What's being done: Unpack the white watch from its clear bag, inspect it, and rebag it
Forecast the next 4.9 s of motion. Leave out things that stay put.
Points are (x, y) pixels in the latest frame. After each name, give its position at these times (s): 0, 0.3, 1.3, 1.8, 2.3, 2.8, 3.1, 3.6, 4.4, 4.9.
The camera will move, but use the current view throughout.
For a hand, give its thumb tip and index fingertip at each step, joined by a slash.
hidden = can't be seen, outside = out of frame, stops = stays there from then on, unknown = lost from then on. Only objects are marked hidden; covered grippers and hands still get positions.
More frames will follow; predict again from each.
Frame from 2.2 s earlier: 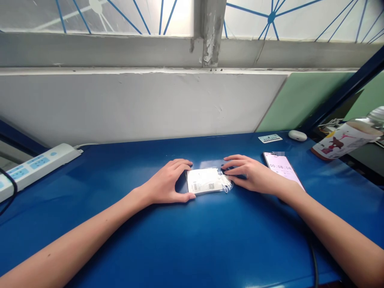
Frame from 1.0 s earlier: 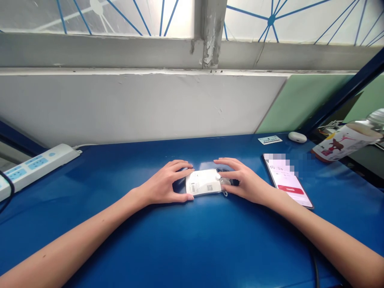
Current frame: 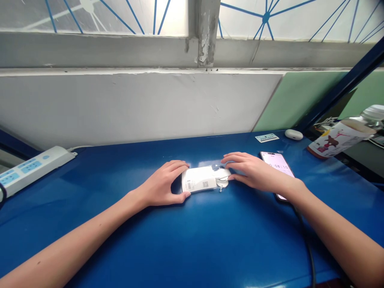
white wristwatch: (221, 174) (221, 173) (222, 161) (216, 166) (198, 144) (196, 155) (198, 159) stops
clear plastic bag with white label card: (202, 179) (201, 179) (203, 183) (211, 180) stops
left hand: (187, 194)/(192, 171) (187, 194)/(193, 171) (188, 199)/(194, 170) (195, 183)/(200, 161) (200, 166)/(212, 177) (202, 167)/(216, 176) (207, 173)/(220, 182) (207, 172)/(220, 181) (205, 171)/(218, 179) (204, 171)/(217, 178)
right hand: (230, 176)/(224, 174) (226, 181)/(218, 169) (233, 164)/(226, 141) (228, 166)/(215, 157) (195, 139)/(194, 149) (198, 135)/(182, 142) (199, 130)/(178, 143) (195, 138)/(179, 148) (202, 128)/(181, 146) (200, 136)/(178, 146)

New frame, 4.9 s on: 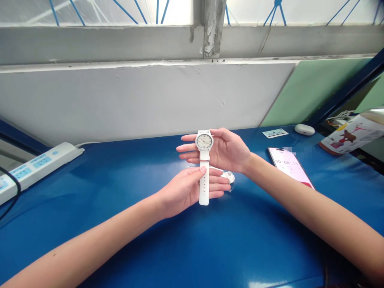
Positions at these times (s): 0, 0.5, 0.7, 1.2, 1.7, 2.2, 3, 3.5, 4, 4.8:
white wristwatch: (205, 154) (206, 160) (204, 157) (206, 159) (204, 158) (203, 157) (213, 137) (199, 153) (204, 155) (199, 153)
left hand: (211, 166)/(224, 174) (215, 169)/(224, 176) (214, 169)/(223, 176) (215, 174)/(231, 181) (212, 172)/(226, 176) (210, 170)/(223, 173) (206, 184)/(219, 165) (211, 167)/(214, 165) (214, 172)/(223, 176) (201, 165)/(206, 163)
right hand: (206, 130)/(184, 141) (198, 134)/(197, 144) (195, 137)/(188, 146) (196, 141)/(183, 143) (203, 131)/(182, 142) (205, 129)/(185, 140) (217, 119)/(216, 119) (196, 142)/(189, 144) (203, 128)/(183, 142) (205, 154)/(193, 147)

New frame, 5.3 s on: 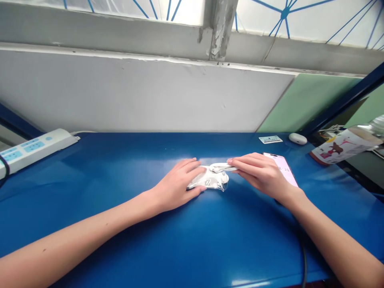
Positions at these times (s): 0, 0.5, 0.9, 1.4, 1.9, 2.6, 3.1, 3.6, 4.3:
white wristwatch: (221, 167) (222, 169) (218, 173) (216, 174) hidden hidden hidden hidden hidden
left hand: (205, 188)/(210, 170) (197, 184)/(201, 168) (198, 183)/(203, 170) (198, 185)/(203, 170) (198, 185)/(203, 170) (198, 186)/(205, 171) (198, 186)/(205, 171) (198, 187)/(203, 172) (200, 191)/(206, 170)
right hand: (237, 173)/(227, 167) (240, 170)/(229, 170) (232, 177)/(220, 175) (231, 180)/(222, 178) (228, 181)/(220, 177) (221, 191)/(213, 180) (225, 179)/(218, 177) (221, 187)/(211, 175) (218, 189)/(210, 174)

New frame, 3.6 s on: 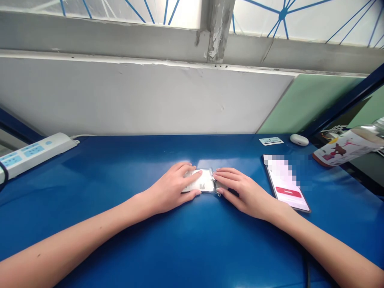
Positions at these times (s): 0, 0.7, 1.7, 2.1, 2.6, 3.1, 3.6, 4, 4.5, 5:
white wristwatch: hidden hidden hidden hidden hidden (217, 175) (208, 179) (206, 181) (206, 181) (208, 178)
clear plastic bag with white label card: (201, 181) (202, 181) (202, 180) (203, 180) (205, 182) (214, 179) (208, 187) (207, 185) (207, 184) (208, 181)
left hand: (197, 191)/(202, 176) (199, 196)/(205, 174) (198, 194)/(205, 174) (200, 192)/(207, 173) (197, 189)/(206, 173) (199, 198)/(199, 156) (199, 208)/(203, 163) (201, 204)/(200, 164) stops
right hand: (220, 191)/(210, 179) (217, 193)/(209, 177) (216, 194)/(208, 179) (221, 182)/(210, 175) (226, 178)/(217, 176) (231, 162)/(225, 168) (223, 177)/(213, 163) (216, 197)/(209, 171) (216, 205)/(208, 169) (217, 200)/(212, 165)

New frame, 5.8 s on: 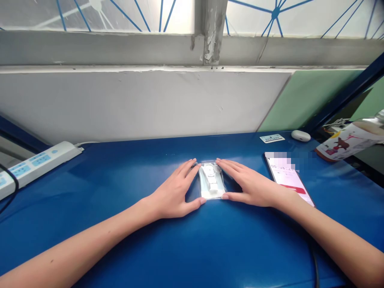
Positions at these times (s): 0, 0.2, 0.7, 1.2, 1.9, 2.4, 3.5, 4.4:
left hand: (203, 201)/(201, 167) (203, 201)/(202, 167) (196, 184)/(195, 167) (198, 190)/(199, 168) (199, 193)/(200, 168) (198, 192)/(199, 168) (199, 193)/(197, 167) (200, 197)/(197, 171)
right hand: (224, 199)/(216, 162) (225, 198)/(216, 163) (225, 182)/(218, 167) (225, 189)/(216, 164) (227, 192)/(218, 163) (226, 191)/(219, 160) (225, 194)/(219, 164) (226, 195)/(219, 165)

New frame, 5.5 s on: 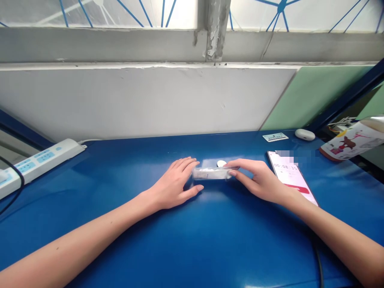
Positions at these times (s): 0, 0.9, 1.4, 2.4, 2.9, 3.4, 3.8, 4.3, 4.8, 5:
clear plastic bag with white label card: (212, 172) (210, 176) (211, 176) (209, 175) (208, 176) stops
right hand: (232, 173)/(223, 169) (229, 189)/(221, 162) (226, 190)/(219, 163) unknown

